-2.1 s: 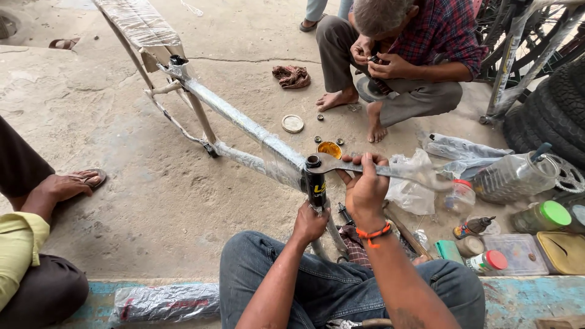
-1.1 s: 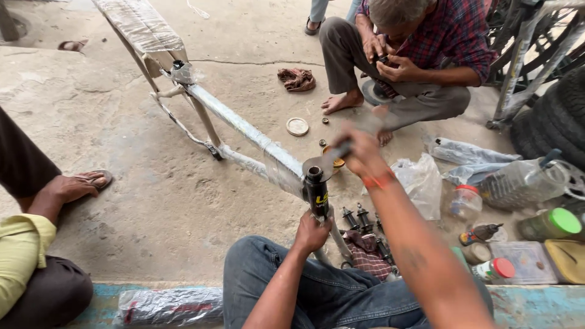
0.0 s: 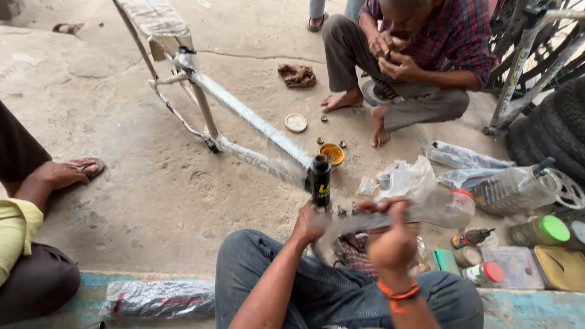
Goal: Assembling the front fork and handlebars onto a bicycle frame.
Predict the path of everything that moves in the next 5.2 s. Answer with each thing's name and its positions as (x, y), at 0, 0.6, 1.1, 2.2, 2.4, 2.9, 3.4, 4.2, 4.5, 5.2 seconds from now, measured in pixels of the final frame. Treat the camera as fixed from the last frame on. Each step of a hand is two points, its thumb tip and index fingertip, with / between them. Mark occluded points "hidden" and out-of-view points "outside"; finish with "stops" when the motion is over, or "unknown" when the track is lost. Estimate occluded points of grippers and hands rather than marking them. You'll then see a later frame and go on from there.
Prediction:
large flat steel spanner: (379, 219) (353, 146) (367, 169) (354, 158) (352, 149) (275, 205) (248, 164) (392, 98) (367, 155) (354, 161)
plastic-wrapped bicycle frame with fork: (247, 119) (241, 122) (244, 122) (242, 122) (240, 122) (241, 121) (234, 120) (242, 126) stops
left hand: (331, 211)/(322, 205) (325, 214)/(321, 207) (327, 216)/(323, 209) (325, 215)/(319, 205) (325, 215)/(318, 206) (320, 207)/(323, 203) (330, 218)/(324, 201) (326, 216)/(321, 207) stops
right hand: (402, 196)/(393, 197) (391, 122)/(378, 123) (408, 159)/(395, 162) (366, 143)/(368, 144) (360, 134)/(362, 134) (251, 201)/(257, 194) (236, 155)/(235, 153) (396, 76)/(372, 77) (388, 127)/(380, 135) (380, 141)/(371, 152)

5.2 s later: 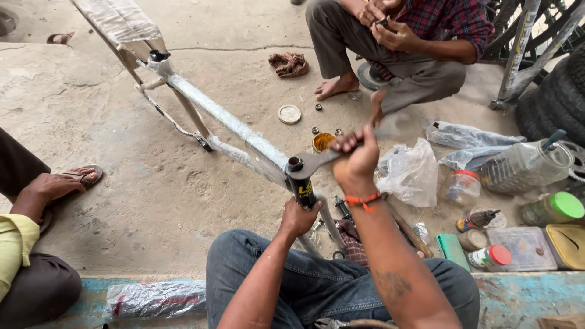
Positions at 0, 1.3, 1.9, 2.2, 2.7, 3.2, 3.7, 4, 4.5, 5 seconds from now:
large flat steel spanner: (343, 148) (513, 316) hidden hidden hidden hidden hidden hidden hidden hidden
plastic-wrapped bicycle frame with fork: (227, 119) (233, 117) (228, 126) (226, 130) (235, 126) (239, 119) (235, 120) (233, 120) (232, 118) (234, 114)
left hand: (320, 202)/(313, 200) (327, 204)/(313, 187) (323, 207)/(314, 195) (324, 207)/(316, 194) (325, 198)/(320, 189) (330, 204)/(327, 193) (327, 208)/(322, 197) (328, 209)/(321, 195) (331, 206)/(324, 194) (333, 206)/(327, 195)
right hand: (369, 125)/(360, 137) outside (333, 165)/(332, 141) (327, 162)/(326, 151) (322, 169)/(328, 154) (355, 124)/(330, 127) (310, 185)/(301, 162) (294, 177)/(311, 174) (295, 172)/(305, 157) (291, 166)/(313, 165)

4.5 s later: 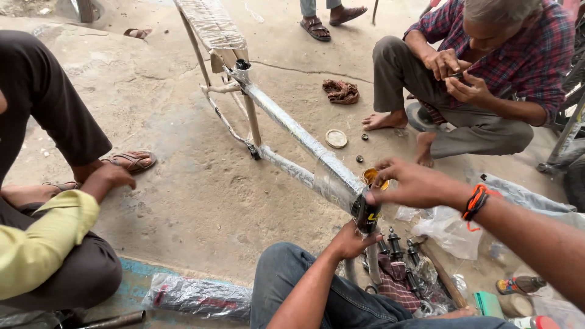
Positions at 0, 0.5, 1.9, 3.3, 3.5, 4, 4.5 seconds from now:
plastic-wrapped bicycle frame with fork: (297, 133) (300, 129) (309, 136) (305, 137) (306, 137) stops
right hand: (371, 196)/(376, 183) (365, 190)/(381, 192) (383, 215)/(382, 177) (374, 225)/(385, 169) (392, 225)/(393, 183) (373, 235)/(384, 188) (362, 233)/(384, 159)

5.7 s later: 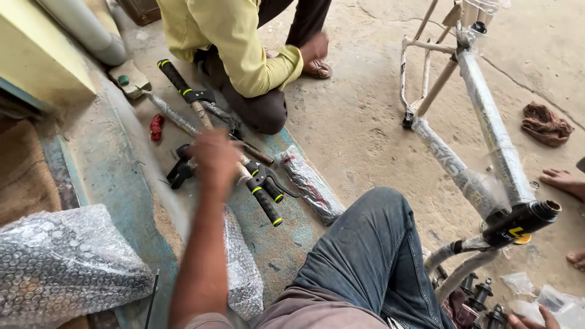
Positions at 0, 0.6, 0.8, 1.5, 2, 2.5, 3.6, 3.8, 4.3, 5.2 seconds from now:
plastic-wrapped bicycle frame with fork: (489, 123) (489, 123) (489, 123) (489, 123) (489, 123) (522, 150) (496, 111) (494, 113) (501, 136) (510, 144)
handlebar with black and green grips: (218, 142) (220, 148) (219, 154) (457, 195) outside outside outside outside outside outside
left hand: (238, 146)/(231, 138) (209, 140)/(200, 152) (196, 135)/(186, 144) (407, 118)/(424, 148) outside (561, 230)/(573, 210) (553, 207)/(551, 195) (548, 206)/(549, 193) (554, 194)/(568, 194) (577, 188)/(584, 168)
right hand: (513, 313)/(541, 309) outside outside (437, 228)/(504, 155) outside outside outside outside outside outside

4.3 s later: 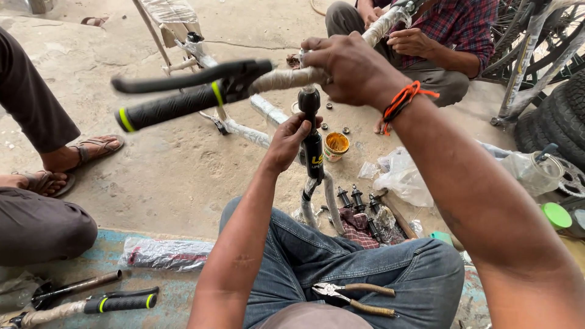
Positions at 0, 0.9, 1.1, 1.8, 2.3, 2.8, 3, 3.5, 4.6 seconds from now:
plastic-wrapped bicycle frame with fork: (261, 105) (271, 107) (287, 135) (276, 123) (228, 78) (215, 81) (217, 84) (222, 87) (237, 96)
handlebar with black and green grips: (324, 73) (323, 73) (316, 79) (324, 66) (333, 70) (326, 72) (329, 73) (332, 77) (332, 117)
wooden-handled hammer: (395, 214) (395, 214) (395, 214) (401, 203) (474, 160) (303, 30) (306, 3) (344, 9) (482, 162)
left hand: (308, 122)/(316, 114) (309, 112)/(304, 96) (301, 92)/(309, 93) (313, 74)/(311, 59) (315, 83)/(311, 66) (309, 80)/(307, 66) (309, 84)/(308, 72) (311, 89)/(310, 77) (298, 111)/(305, 114)
right hand: (321, 78)/(306, 69) (396, 141)/(402, 128) (412, 217)/(412, 209) (410, 218)/(418, 225) (464, 183)/(467, 177) (351, 69)/(368, 48) (349, 50)/(371, 27) (350, 39)/(366, 6) (482, 210)/(510, 200)

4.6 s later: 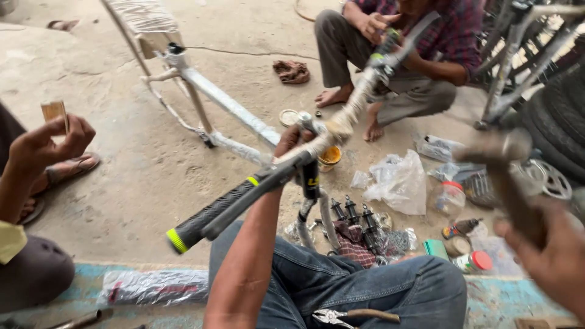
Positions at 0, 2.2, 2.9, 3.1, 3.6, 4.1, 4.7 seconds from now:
plastic-wrapped bicycle frame with fork: (233, 110) (242, 92) (238, 92) stops
handlebar with black and green grips: (336, 130) (354, 105) (352, 107) stops
green multi-way socket wrench: hidden (513, 72) (319, 24) (317, 28) (315, 24) (322, 25) (321, 26)
left hand: (300, 124)/(307, 127) (322, 106)/(333, 113) stops
right hand: (499, 229)/(526, 218) (536, 39)/(534, 5) (317, 21)/outside (314, 29)/(301, 6) (316, 30)/outside (317, 12)/outside (315, 10)/(320, 4)

